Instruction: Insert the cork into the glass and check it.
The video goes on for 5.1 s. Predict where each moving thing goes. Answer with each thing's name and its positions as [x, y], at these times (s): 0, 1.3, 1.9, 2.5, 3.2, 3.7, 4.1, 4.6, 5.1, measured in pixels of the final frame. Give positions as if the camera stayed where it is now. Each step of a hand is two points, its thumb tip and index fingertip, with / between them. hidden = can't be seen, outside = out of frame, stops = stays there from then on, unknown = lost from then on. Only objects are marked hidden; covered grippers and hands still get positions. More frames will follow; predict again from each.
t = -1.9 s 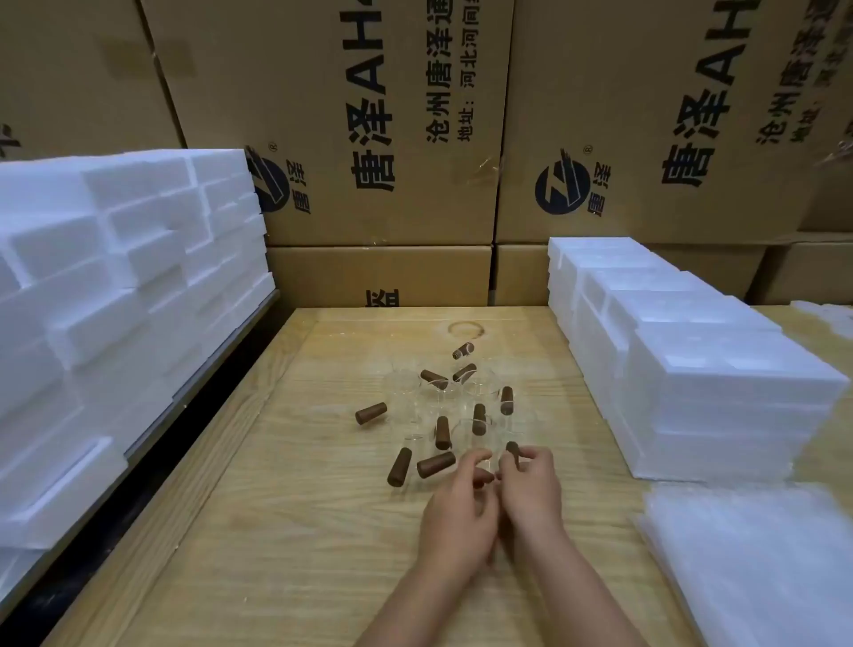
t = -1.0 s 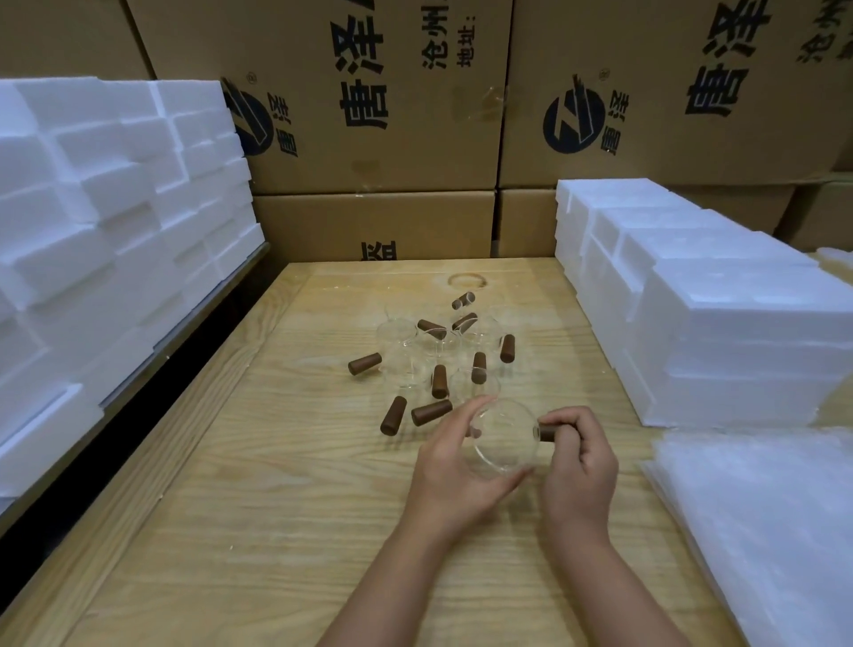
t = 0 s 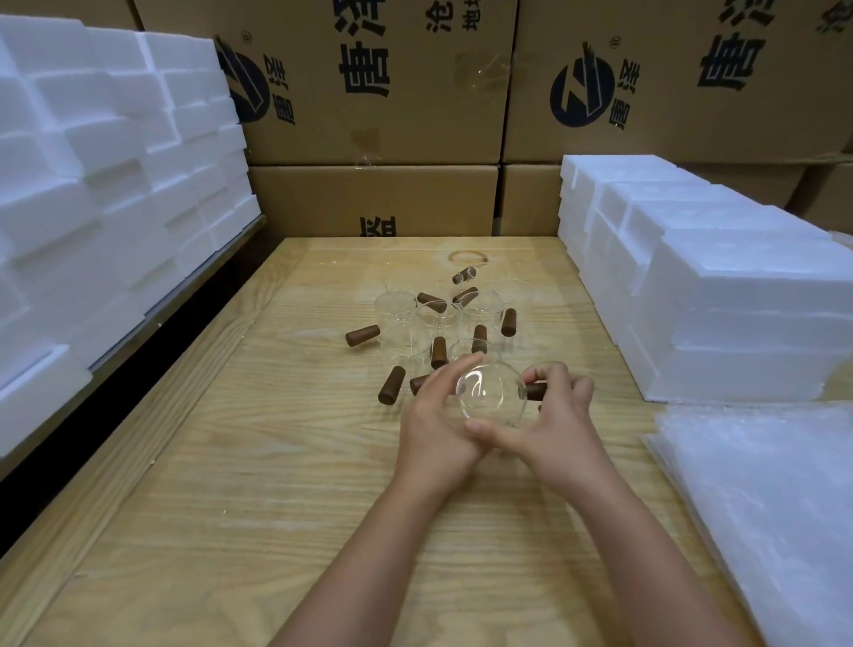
left hand: [503, 425]/[488, 354] [493, 426]/[492, 356] [512, 428]/[478, 347] [524, 435]/[446, 319] [509, 413]/[489, 350] [505, 419]/[495, 359] [506, 416]/[480, 352] [506, 416]/[477, 350] [512, 423]/[492, 350]
right hand: [464, 429]/[516, 379] [456, 418]/[521, 380] [524, 396]/[520, 378] [541, 351]/[527, 382] [521, 358]/[513, 377] [468, 384]/[525, 376] [461, 422]/[495, 369] [466, 424]/[494, 371] [508, 362]/[514, 373]

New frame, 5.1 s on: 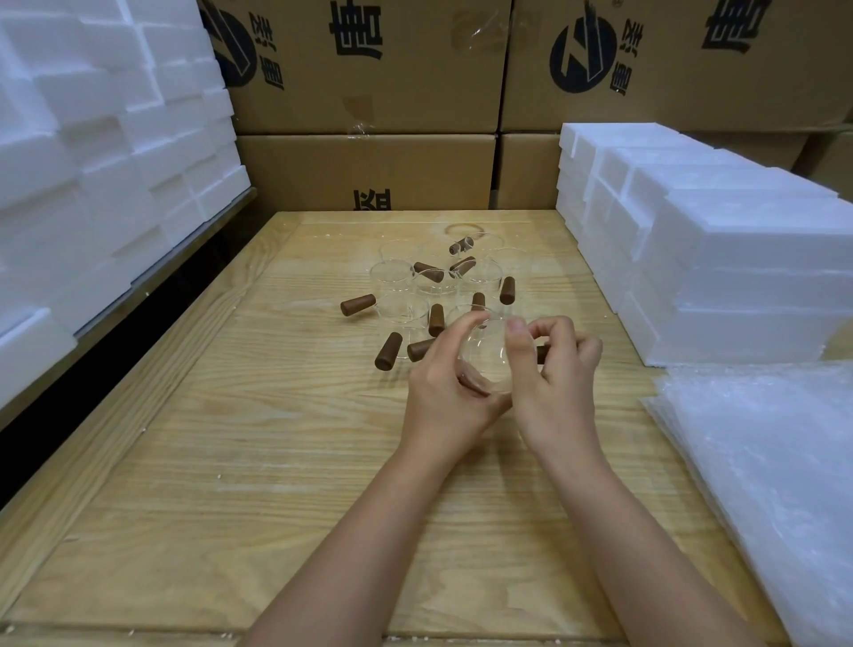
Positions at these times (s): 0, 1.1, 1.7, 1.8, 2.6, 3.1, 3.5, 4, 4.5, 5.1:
glass cup with wooden handle: [490, 355] [473, 352] [491, 369] [495, 364] [480, 334] [488, 327] [491, 317] [499, 312] stops
left hand: [512, 385]/[492, 311] [511, 371]/[473, 306] [517, 380]/[490, 308] [519, 377]/[492, 308] [455, 339]/[472, 321] [470, 326]/[467, 305] [496, 334]/[476, 306] [503, 347]/[470, 298] [501, 347]/[468, 299] [501, 356]/[462, 318]
right hand: [509, 319]/[515, 332] [456, 363]/[497, 337] [544, 328]/[537, 330] [547, 328]/[549, 322] [510, 328]/[572, 302] [495, 341]/[515, 329] [523, 326]/[503, 329] [510, 333]/[526, 314] [530, 323]/[498, 315] [519, 324]/[522, 299]

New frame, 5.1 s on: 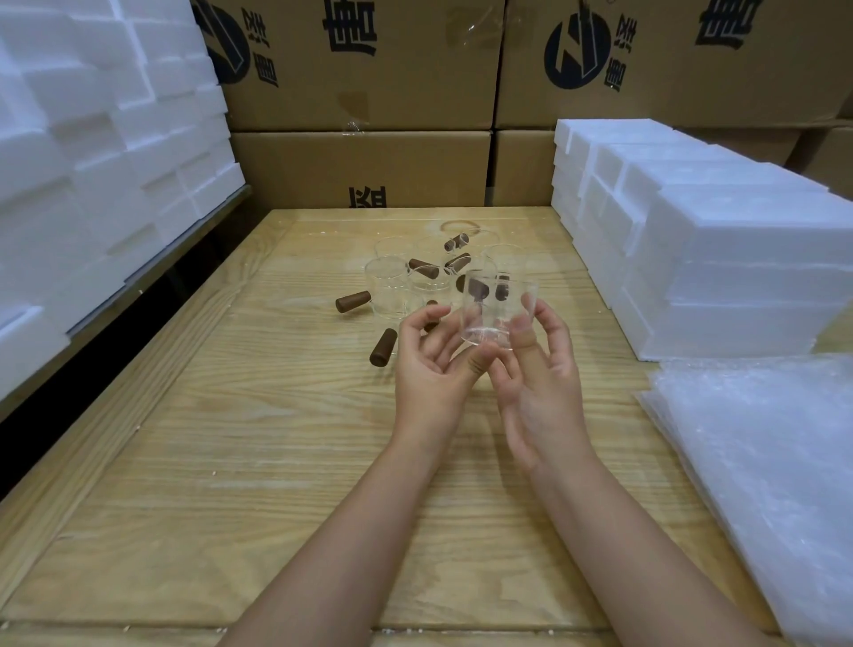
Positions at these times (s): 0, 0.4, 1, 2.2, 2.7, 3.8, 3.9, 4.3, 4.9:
glass cup with wooden handle: [497, 308] [499, 310] [497, 313] [513, 318] [475, 336] [499, 341] [496, 341] [479, 351] [467, 348]
left hand: [495, 351]/[457, 313] [501, 331]/[480, 311] [492, 348]/[463, 306] [497, 332]/[479, 319] [475, 329]/[493, 331] [523, 375]/[482, 325] [517, 368]/[485, 327] [483, 340]/[499, 349] [460, 336]/[492, 342]
right hand: [513, 318]/[516, 295] [542, 310]/[494, 297] [497, 323]/[520, 302] [539, 302]/[522, 305] [516, 315]/[495, 304] [569, 314]/[552, 342] [556, 303]/[555, 331] [478, 337]/[492, 327] [490, 340]/[474, 330]

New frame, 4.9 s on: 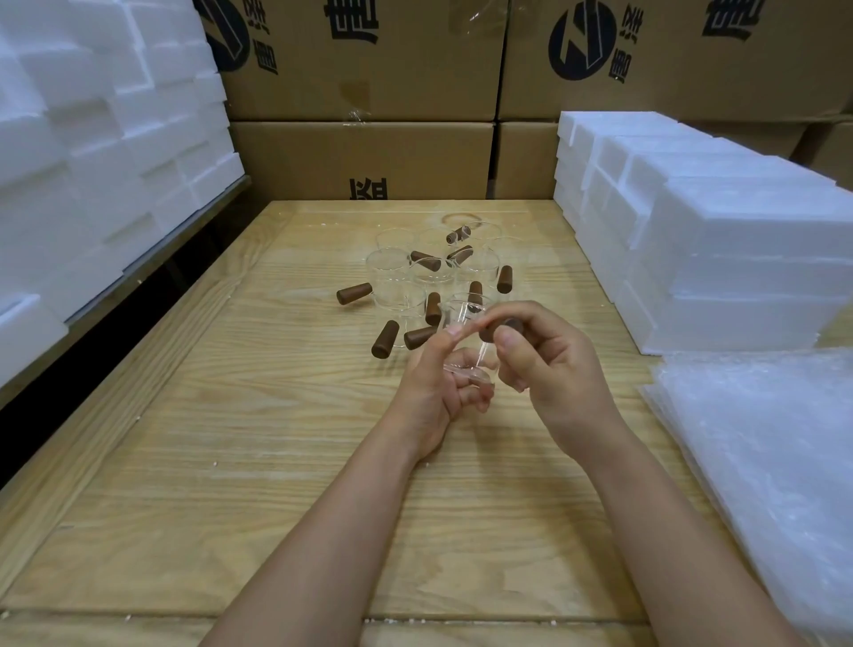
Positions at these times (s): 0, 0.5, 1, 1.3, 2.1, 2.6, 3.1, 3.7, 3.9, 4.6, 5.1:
glass cup with wooden handle: [471, 339] [468, 336] [490, 334] [503, 341] [471, 339] [464, 331] [482, 328] [496, 339] [506, 348] [501, 356] [510, 348]
left hand: [464, 327]/[495, 334] [485, 333]/[471, 311] [527, 358]/[474, 292] [519, 369]/[480, 296] [469, 333]/[484, 320] [452, 321]/[485, 315] [486, 323]/[460, 304] [530, 375]/[483, 296] [530, 390]/[494, 309] [515, 382]/[500, 311] [532, 391]/[503, 305]
right hand: [495, 331]/[478, 320] [543, 305]/[501, 320] [573, 307]/[549, 345] [554, 339]/[536, 354] [483, 327]/[497, 318] [487, 332]/[475, 313] [511, 311]/[516, 306] [546, 311]/[528, 324] [545, 321]/[538, 334] [542, 326]/[549, 335] [556, 323]/[547, 337]

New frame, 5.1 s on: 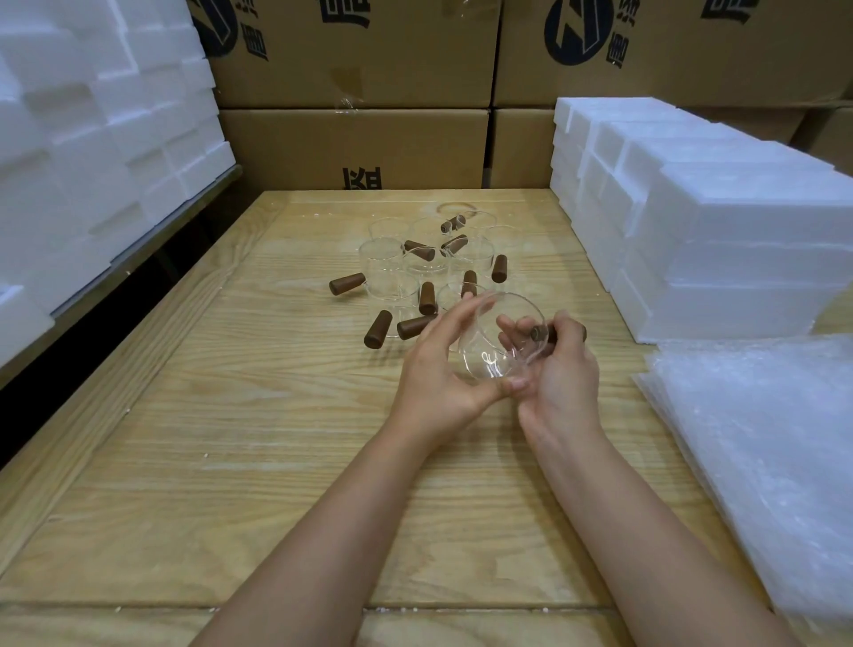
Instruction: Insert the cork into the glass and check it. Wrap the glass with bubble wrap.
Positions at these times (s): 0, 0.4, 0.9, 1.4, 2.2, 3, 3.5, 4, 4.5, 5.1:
glass cup with wooden handle: [504, 337] [487, 331] [491, 339] [491, 340] [488, 363] [491, 360] [487, 371] [487, 371] [487, 371] [504, 376]
bubble wrap bag: hidden hidden hidden hidden hidden [731, 430] [432, 269] [452, 300] [485, 307] [467, 284]
left hand: [525, 381]/[496, 293] [527, 370]/[482, 298] [512, 371]/[477, 292] [526, 378]/[482, 310] [521, 403]/[476, 351] [526, 385]/[483, 325] [435, 341]/[445, 368] [438, 329]/[372, 275] [434, 277]/[430, 263] [404, 274]/[402, 251]
right hand: [550, 312]/[540, 326] [544, 287]/[526, 306] [541, 289]/[525, 307] [540, 298]/[546, 310] [525, 326]/[529, 327] [742, 348]/[767, 371] [527, 287]/[498, 296] [550, 313]/[535, 306] [556, 289]/[571, 255] [556, 337]/[551, 352]

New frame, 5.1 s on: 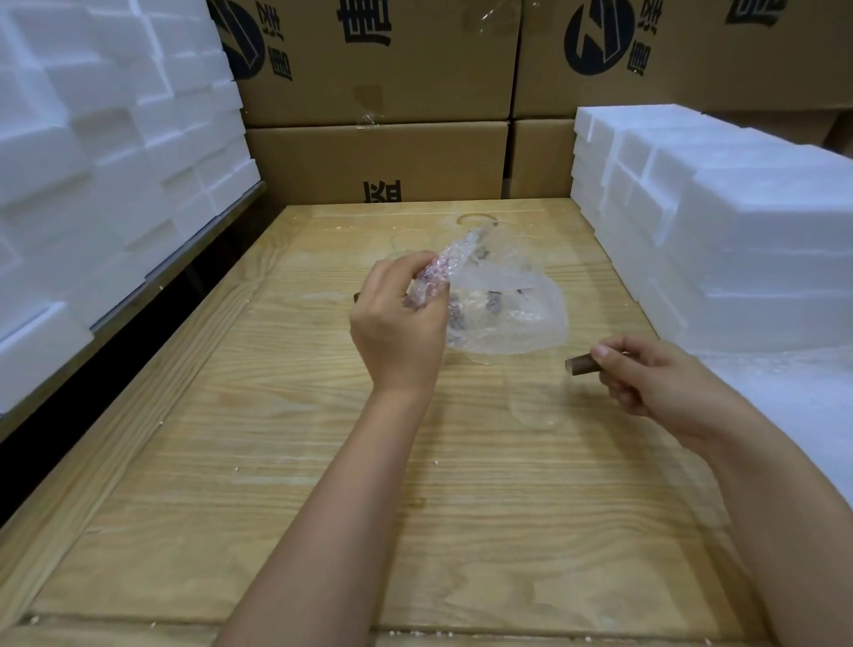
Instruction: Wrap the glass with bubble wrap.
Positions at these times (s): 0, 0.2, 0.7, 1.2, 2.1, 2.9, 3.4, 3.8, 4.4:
glass cup with wooden handle: [536, 390] [568, 408] [528, 318] [538, 338] [561, 350] [536, 341] [516, 321] [530, 324] [535, 355]
bubble wrap bag: [496, 296] [499, 297] [524, 312] [553, 330] [578, 327] [540, 333] [536, 320] [546, 316] [565, 316]
left hand: [432, 287]/[430, 264] [436, 291]/[434, 264] [473, 291]/[467, 271] [544, 284]/[536, 272] [518, 304]/[528, 284] [547, 307]/[498, 281] [551, 309]/[532, 304] [545, 301]/[499, 279] [511, 295]/[508, 277]
right hand: [587, 349]/[582, 364] [625, 348]/[604, 358] [610, 295]/[611, 289] [565, 317]/[578, 304] [646, 281]/[637, 293] [576, 363]/[563, 341] [519, 353]/[522, 365] [532, 351]/[533, 345] [700, 268]/[656, 315]

